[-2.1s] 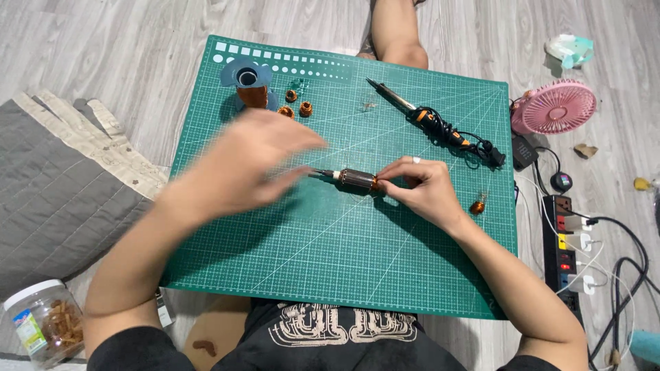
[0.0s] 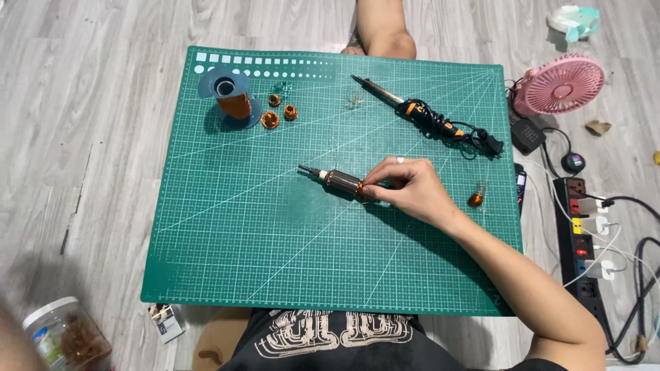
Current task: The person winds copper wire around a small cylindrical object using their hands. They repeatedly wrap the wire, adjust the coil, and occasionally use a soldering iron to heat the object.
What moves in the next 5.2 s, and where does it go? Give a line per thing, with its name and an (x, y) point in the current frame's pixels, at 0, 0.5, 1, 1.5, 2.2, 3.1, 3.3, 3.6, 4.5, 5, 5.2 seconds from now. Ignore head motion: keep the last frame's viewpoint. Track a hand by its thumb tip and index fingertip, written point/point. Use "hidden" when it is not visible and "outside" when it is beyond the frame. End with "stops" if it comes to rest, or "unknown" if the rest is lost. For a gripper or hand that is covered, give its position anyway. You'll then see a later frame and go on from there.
copper-wound motor armature: (344, 184) (356, 188) (355, 186) (356, 177) (358, 180) (356, 172) (364, 182) (370, 188) (364, 190) (351, 168) (359, 183)
right hand: (367, 189)/(365, 187) (369, 186)/(366, 186) (367, 179)/(369, 179) (376, 166)/(371, 160) (380, 169)/(375, 172) (377, 176)/(370, 178) (385, 171)/(379, 172) (382, 170)/(380, 168) (387, 163)/(385, 163) (374, 183)/(370, 183) (379, 174)/(375, 175)

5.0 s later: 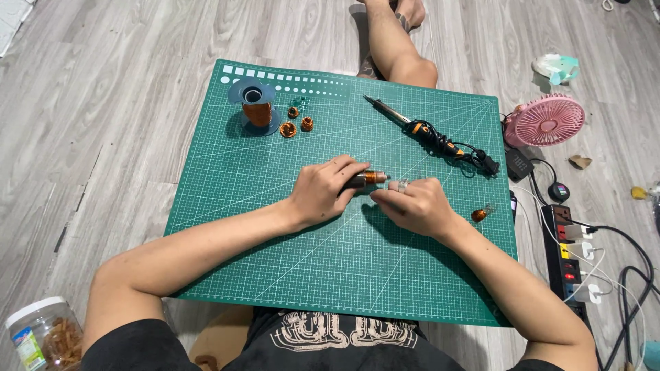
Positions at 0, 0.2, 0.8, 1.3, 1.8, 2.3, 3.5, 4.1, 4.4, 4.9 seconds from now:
copper-wound motor armature: (359, 179) (365, 194) (361, 181) (366, 184) (374, 197) (349, 169) (336, 160) (342, 168) (339, 164) (345, 170)
thin copper wire strand: hidden hidden hidden hidden hidden (388, 182) (371, 185) (371, 188) stops
left hand: (358, 186)/(366, 166) (363, 196)/(372, 182) (366, 186)/(371, 168) (361, 190)/(371, 172) (369, 201)/(383, 186) (368, 180)/(371, 166) (364, 189)/(349, 169) (362, 203)/(355, 173) (362, 196)/(351, 170) (369, 196)/(358, 174)
right hand: (380, 194)/(377, 194) (386, 185)/(382, 186) (383, 185)/(382, 186) (381, 191)/(379, 193) (389, 182)/(383, 178) (385, 186)/(381, 170) (379, 191)/(377, 179) (383, 179)/(381, 174) (386, 186)/(384, 173) (383, 189)/(380, 183)

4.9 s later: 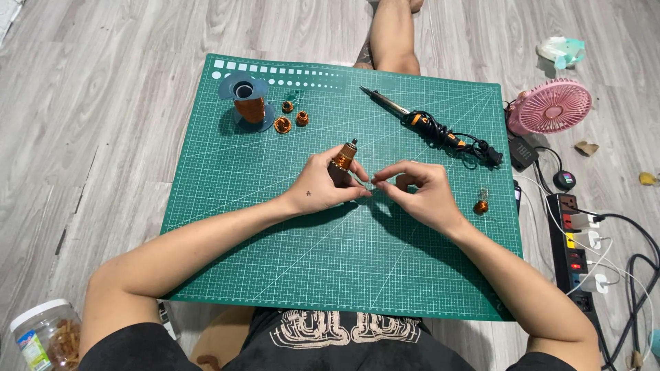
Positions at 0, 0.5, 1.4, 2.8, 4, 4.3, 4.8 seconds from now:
copper-wound motor armature: (341, 166) (339, 164) (334, 161) (347, 169) (333, 158) stops
left hand: (367, 192)/(355, 169) (362, 189)/(355, 169) (363, 184)/(351, 167) (368, 212)/(359, 176) (363, 167)/(347, 165) (359, 171)/(345, 164) (359, 176)/(347, 166)
right hand: (381, 184)/(378, 178) (384, 176)/(377, 176) (385, 180)/(384, 182) (383, 180)/(380, 177) (382, 182)/(378, 176) (386, 180)/(383, 162) (384, 182)/(375, 173)

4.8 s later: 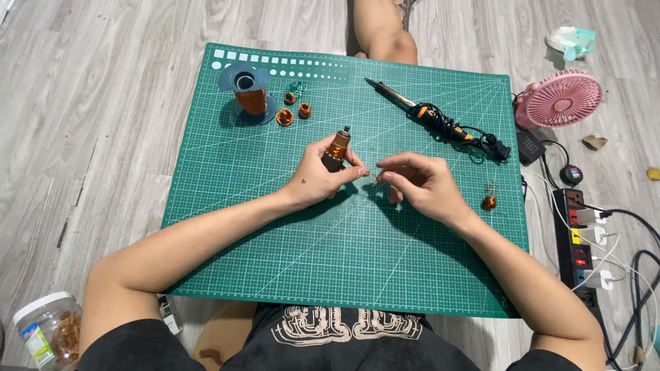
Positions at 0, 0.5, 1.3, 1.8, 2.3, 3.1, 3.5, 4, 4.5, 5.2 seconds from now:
copper-wound motor armature: (335, 154) (346, 163) (348, 162) (337, 154) stops
thin copper wire strand: (374, 176) (376, 187) (381, 181) (381, 177) (382, 175) (383, 170) (384, 170) (395, 171) (393, 168) (390, 162)
left hand: (363, 171)/(350, 161) (368, 184)/(362, 172) (368, 181)/(365, 172) (360, 171)/(354, 163) (361, 171)/(354, 162) (358, 173)/(355, 163) (359, 172)/(355, 161) (365, 173)/(357, 164) (365, 167)/(359, 164) (363, 165)/(357, 162)
right hand: (388, 177)/(379, 168) (385, 176)/(382, 173) (396, 168)/(394, 151) (397, 177)/(397, 152) (402, 169)/(398, 153) (416, 150)/(409, 154) (441, 146)/(438, 152) (435, 148)/(431, 150) (410, 162)/(423, 173) (417, 152)/(407, 155)

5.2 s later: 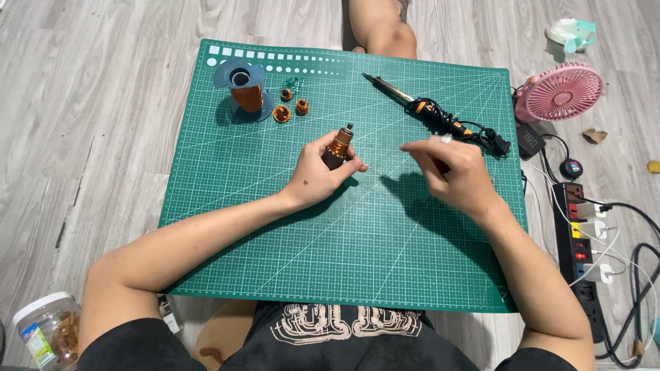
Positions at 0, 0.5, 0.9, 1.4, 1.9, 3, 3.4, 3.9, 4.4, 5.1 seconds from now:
copper-wound motor armature: (336, 151) (335, 151) (333, 149) (335, 150) (333, 149) (336, 150) (326, 142) (321, 141) (324, 142) (327, 143)
thin copper wire strand: (388, 159) (388, 157) (388, 154) (391, 154) (386, 151) (393, 153) (391, 153) (391, 152) (389, 156) (373, 170)
left hand: (361, 162)/(355, 159) (359, 160)/(353, 157) (357, 160)/(351, 157) (358, 159)/(352, 158) (356, 158)/(351, 158) (354, 157)/(354, 154) (346, 146)/(343, 144) (351, 147)/(336, 144) (354, 156)/(338, 145) (357, 162)/(342, 146)
right hand: (415, 148)/(405, 151) (408, 163)/(417, 169) (415, 163)/(431, 177) (461, 145)/(450, 137) (418, 153)/(422, 103) (451, 132)/(453, 148) (451, 125)/(447, 144) (437, 133)/(434, 140) (424, 145)/(418, 144) (382, 180)/(375, 179)

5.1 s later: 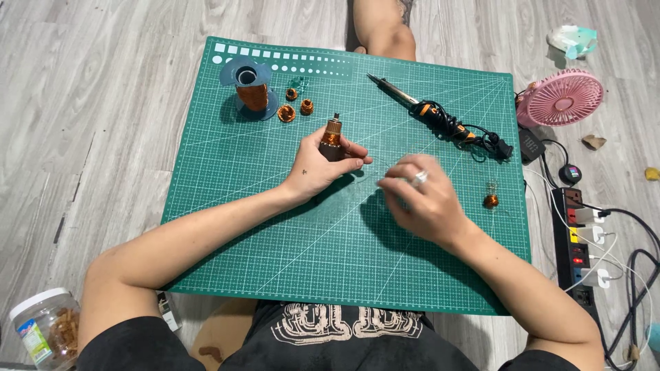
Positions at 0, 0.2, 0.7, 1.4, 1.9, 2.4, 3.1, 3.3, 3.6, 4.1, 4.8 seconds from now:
copper-wound motor armature: (331, 142) (333, 144) (340, 151) (344, 153) (348, 157) (359, 182) (326, 132) (323, 129) stops
thin copper wire strand: (377, 170) (370, 165) (374, 169) (379, 168) (381, 172) (385, 169) (389, 143) (389, 140) (388, 136) (387, 159) (388, 144)
small copper coil with leads: (491, 201) (491, 201) (491, 201) (491, 201) (484, 198) (479, 198) (449, 183) stops
left hand: (362, 162)/(346, 145) (361, 162)/(348, 148) (367, 168)/(359, 155) (371, 172)/(360, 163) (373, 176)/(366, 168) (378, 185)/(370, 182) (350, 138)/(342, 138) (348, 135)/(340, 135) (348, 135)/(340, 135) (344, 133)/(335, 134) (344, 130)/(335, 135)
right hand: (386, 181)/(380, 179) (368, 197)/(367, 162) (384, 174)/(378, 171) (391, 171)/(388, 168) (394, 174)/(387, 171) (397, 169)/(390, 166) (477, 130)/(483, 141) (491, 130)/(491, 129) (506, 127)/(514, 131) (470, 138)/(477, 157) (477, 139)/(470, 160)

